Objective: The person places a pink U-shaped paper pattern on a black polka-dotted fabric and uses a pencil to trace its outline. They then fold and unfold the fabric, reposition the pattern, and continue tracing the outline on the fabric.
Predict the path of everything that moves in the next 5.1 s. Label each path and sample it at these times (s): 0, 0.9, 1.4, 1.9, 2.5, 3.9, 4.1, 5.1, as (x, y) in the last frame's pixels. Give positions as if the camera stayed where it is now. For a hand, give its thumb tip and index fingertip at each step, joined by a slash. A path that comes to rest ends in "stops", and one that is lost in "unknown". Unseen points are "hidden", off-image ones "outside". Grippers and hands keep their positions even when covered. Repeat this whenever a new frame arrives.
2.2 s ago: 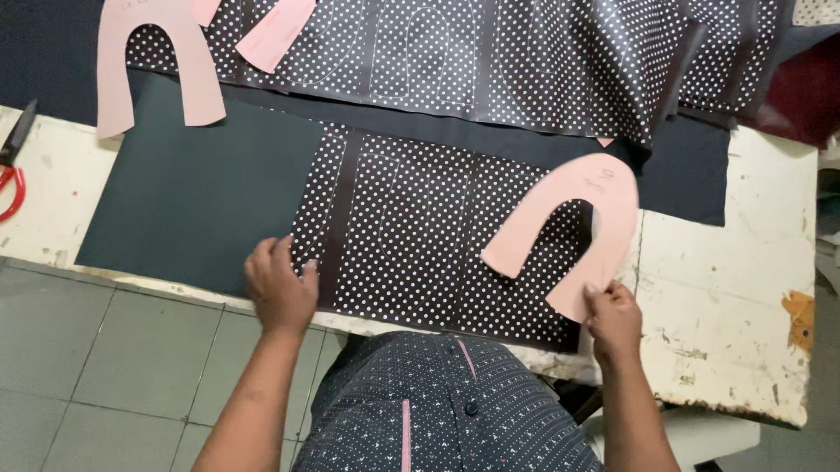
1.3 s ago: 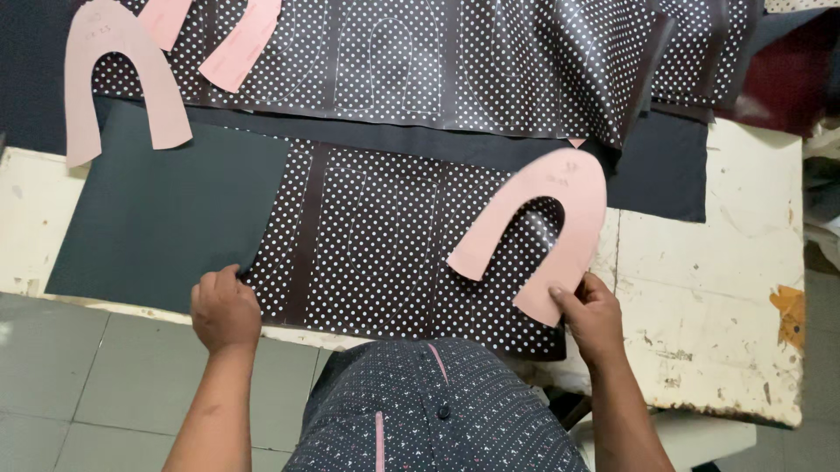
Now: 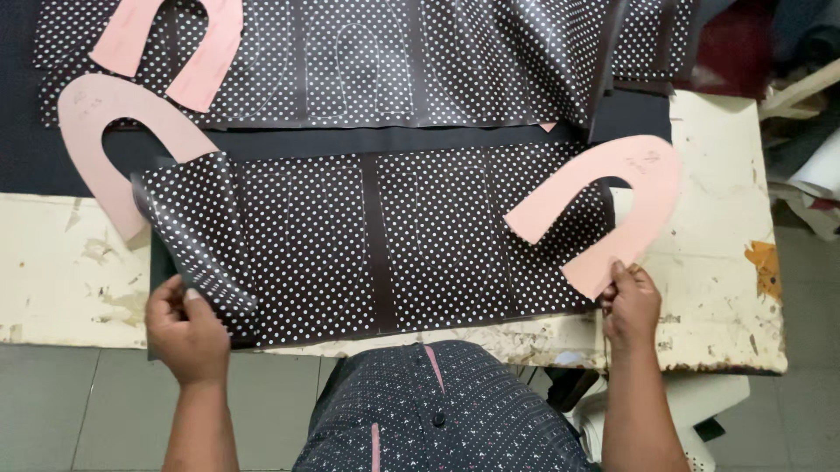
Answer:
pink U-shaped paper pattern marked 37: (623, 168) (607, 146) (634, 231) (654, 234) (660, 224) (518, 211) (527, 213) outside
black polka-dot fabric strip with dark green backing: (381, 243) (404, 197) (463, 248) (468, 284) (445, 269) (360, 271) (363, 277) (313, 240)
pale pink U-shaped paper pattern marked 40: (115, 110) (115, 110) (115, 110) (115, 110) (177, 145) outside stops
pink U-shaped paper pattern marked 36: (210, 33) (210, 33) (210, 33) (210, 33) (210, 33) (64, 16) (4, 91) outside
thin gold pencil: hidden hidden hidden hidden (708, 304) hidden (611, 297) hidden
left hand: (188, 286)/(179, 273) (370, 258)/(357, 240) (425, 321)/(412, 302) (459, 353)/(454, 340) (264, 240)/(195, 238) (66, 109)/(66, 109) (42, 171)/(41, 173) (4, 199)/outside
right hand: (616, 257)/(617, 267) (599, 242)/(615, 233) (624, 305)/(637, 297) (664, 300)/(667, 300) (683, 300)/(695, 303) (565, 293)/(574, 301) (576, 292)/(582, 303) (690, 161)/(696, 150)

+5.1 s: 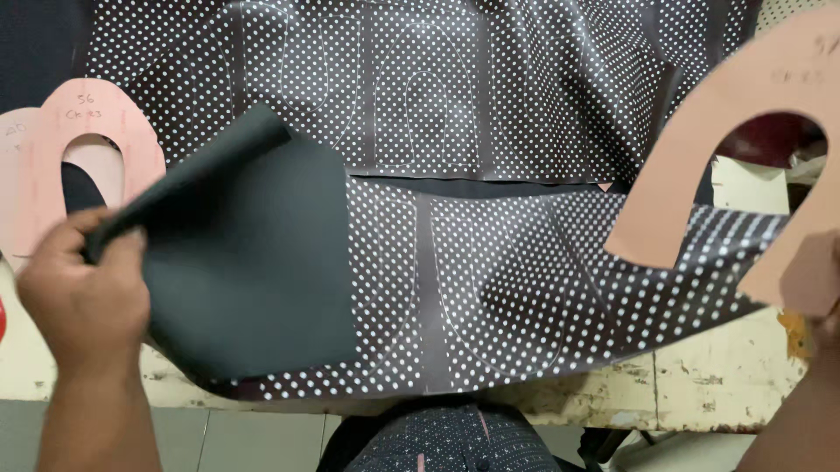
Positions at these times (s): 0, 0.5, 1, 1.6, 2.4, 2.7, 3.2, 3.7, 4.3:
pink U-shaped paper pattern marked 37: (768, 98) (785, 13) (610, 95) (511, 208) (511, 208) (511, 208) hidden hidden hidden
black polka-dot fabric strip with dark green backing: (420, 282) (390, 64) (366, 99) (376, 93) (403, 83) (437, 99) (446, 237) (426, 262) (492, 268)
long black polka-dot fabric strip: (381, 92) (381, 92) hidden hidden (419, 66) (451, 72) (440, 228) (441, 255) (479, 253)
thin gold pencil: hidden hidden (653, 197) (649, 177) (733, 46) (716, 138) (696, 250) (681, 329) (759, 324)
right hand: (818, 240)/(822, 230) (815, 27)/(836, 14) (634, 191)/(631, 195) (651, 140)/(642, 154) (680, 28)/(686, 36) outside (716, 349)/(723, 349) (664, 318)/(682, 325) (731, 319)/(762, 315)

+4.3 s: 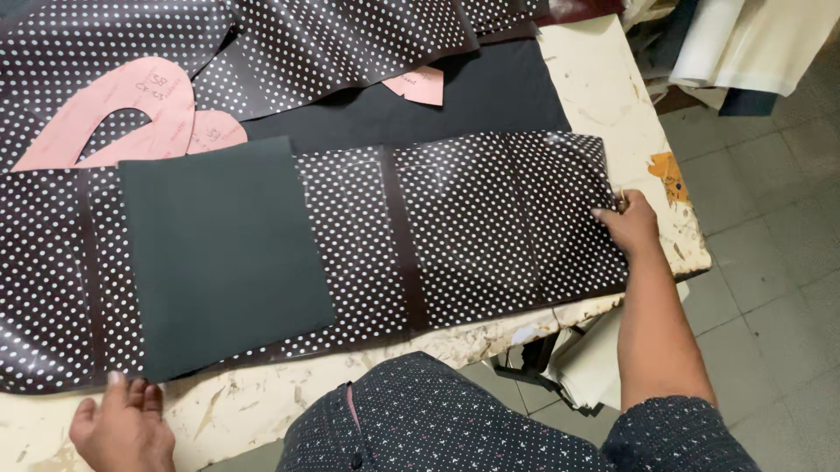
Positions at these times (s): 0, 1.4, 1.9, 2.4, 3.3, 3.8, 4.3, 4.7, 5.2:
black polka-dot fabric strip with dark green backing: (381, 243) (415, 237) (406, 234) (387, 230) (386, 225) (377, 226) (309, 235) (304, 233) (299, 235)
long black polka-dot fabric strip: (322, 249) (364, 243) (367, 240) (361, 237) (366, 231) (323, 232) (291, 244) (282, 242) (276, 248)
thin gold pencil: (617, 199) (710, 167) hidden hidden hidden hidden (654, 190) (596, 203) hidden
left hand: (114, 375)/(106, 379) (279, 338)/(270, 321) (271, 330)/(267, 313) (269, 330)/(266, 306) (306, 323)/(310, 319) (116, 317)/(110, 297) (6, 375)/outside (48, 365)/(21, 360) (34, 370)/(28, 368)
right hand: (591, 205)/(619, 189) (646, 184)/(661, 145) (626, 212)/(631, 206) (575, 208)/(592, 201) (582, 216)/(606, 208) (585, 215)/(610, 209) (617, 199)/(638, 198) (567, 219)/(599, 200) (574, 206)/(584, 204)

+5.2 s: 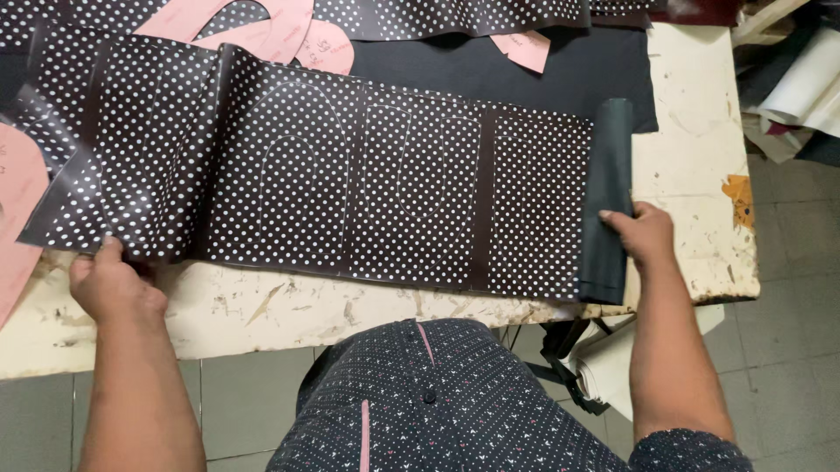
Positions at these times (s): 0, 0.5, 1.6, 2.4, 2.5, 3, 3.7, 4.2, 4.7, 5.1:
black polka-dot fabric strip with dark green backing: (341, 181) (399, 198) (386, 187) (365, 190) (369, 186) (337, 181) (349, 176) (455, 214) (440, 208) (418, 188)
long black polka-dot fabric strip: (328, 181) (399, 198) (386, 187) (365, 190) (369, 186) (337, 181) (349, 176) (455, 214) (440, 208) (418, 188)
thin gold pencil: hidden hidden hidden (660, 232) (629, 223) hidden hidden (534, 227) (499, 215) (436, 219)
left hand: (105, 230)/(101, 228) (181, 249)/(171, 242) (183, 247)/(166, 239) (203, 241)/(177, 232) (203, 239)/(179, 232) (208, 237)/(184, 233) (219, 246)/(213, 243) (299, 259)/(291, 254) (303, 259)/(296, 253) (391, 235)/(374, 217)
right hand: (604, 212)/(613, 213) (653, 219)/(683, 218) (615, 244)/(664, 219) (642, 225)/(646, 229) (617, 222)/(626, 227) (516, 224)/(530, 222) (506, 187)/(513, 178) (525, 239)/(538, 233) (495, 221)/(504, 206) (422, 229)/(444, 204)

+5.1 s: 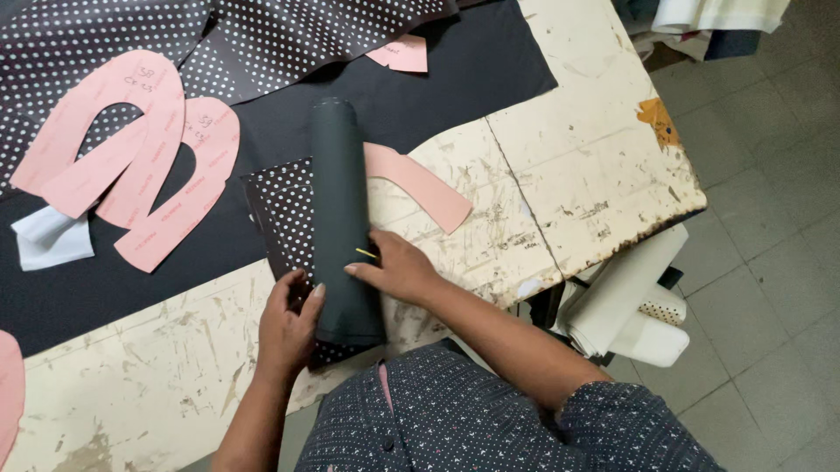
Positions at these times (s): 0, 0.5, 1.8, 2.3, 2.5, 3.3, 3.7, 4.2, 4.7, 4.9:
black polka-dot fabric strip with dark green backing: (335, 229) (378, 167) (433, 221) (432, 207) (446, 198) (451, 213) (420, 238) (448, 209) (444, 226) (442, 234)
long black polka-dot fabric strip: (335, 229) (378, 167) (433, 221) (432, 207) (446, 198) (451, 213) (420, 238) (448, 209) (444, 226) (442, 234)
rolled white material: (623, 286) (623, 286) (623, 286) (659, 241) (663, 235) (654, 251) (649, 243) (793, 265) (678, 274) (674, 260)
thin gold pencil: (366, 253) (420, 240) hidden hidden hidden hidden hidden hidden hidden hidden
left hand: (318, 289)/(299, 274) (380, 254)/(377, 220) (462, 290)/(459, 266) (448, 250)/(450, 232) (464, 260)/(460, 229) (474, 264)/(464, 239) (451, 288)/(446, 255) (479, 260)/(462, 235) (473, 278)/(458, 250) (472, 285)/(454, 258)
right hand: (352, 270)/(371, 234) (401, 285)/(405, 218) (504, 302)/(499, 255) (625, 254)/(659, 273) (628, 246)/(674, 265) (700, 263)/(702, 247) (679, 233)/(683, 212) (787, 277)/(819, 280) (683, 275)/(682, 263) (675, 254)/(675, 242)

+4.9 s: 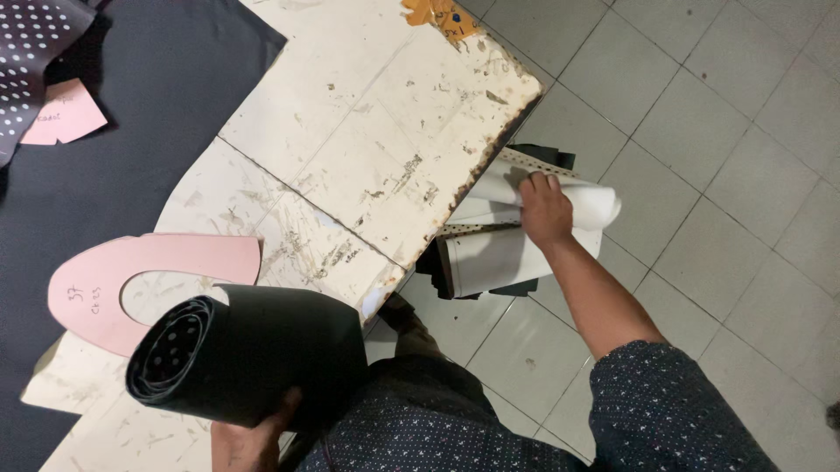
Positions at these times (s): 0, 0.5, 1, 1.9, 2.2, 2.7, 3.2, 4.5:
pink U-shaped paper pattern marked 37: (114, 282) (114, 282) (114, 282) (114, 282) (114, 282) (114, 282) (99, 305) (95, 314)
black polka-dot fabric strip with dark green backing: (249, 357) (273, 346) (415, 263) (480, 243) (472, 245) (445, 282) hidden hidden
long black polka-dot fabric strip: (249, 357) (273, 346) (415, 263) (480, 243) (472, 245) (445, 282) hidden hidden
rolled white material: (538, 199) (527, 169) (541, 158) (541, 158) (541, 158) (541, 158) hidden hidden
left hand: (293, 396)/(278, 365) (299, 398)/(297, 369) (406, 357)/(384, 277) (253, 387)/(253, 369) (239, 394)/(230, 373) outside outside outside
right hand: (530, 200)/(524, 189) (495, 194)/(508, 163) (415, 320)/(431, 277) (473, 222)/(476, 208) (466, 223)/(487, 218) (302, 250)/(302, 232) (130, 389)/(142, 322) (121, 392)/(134, 338)

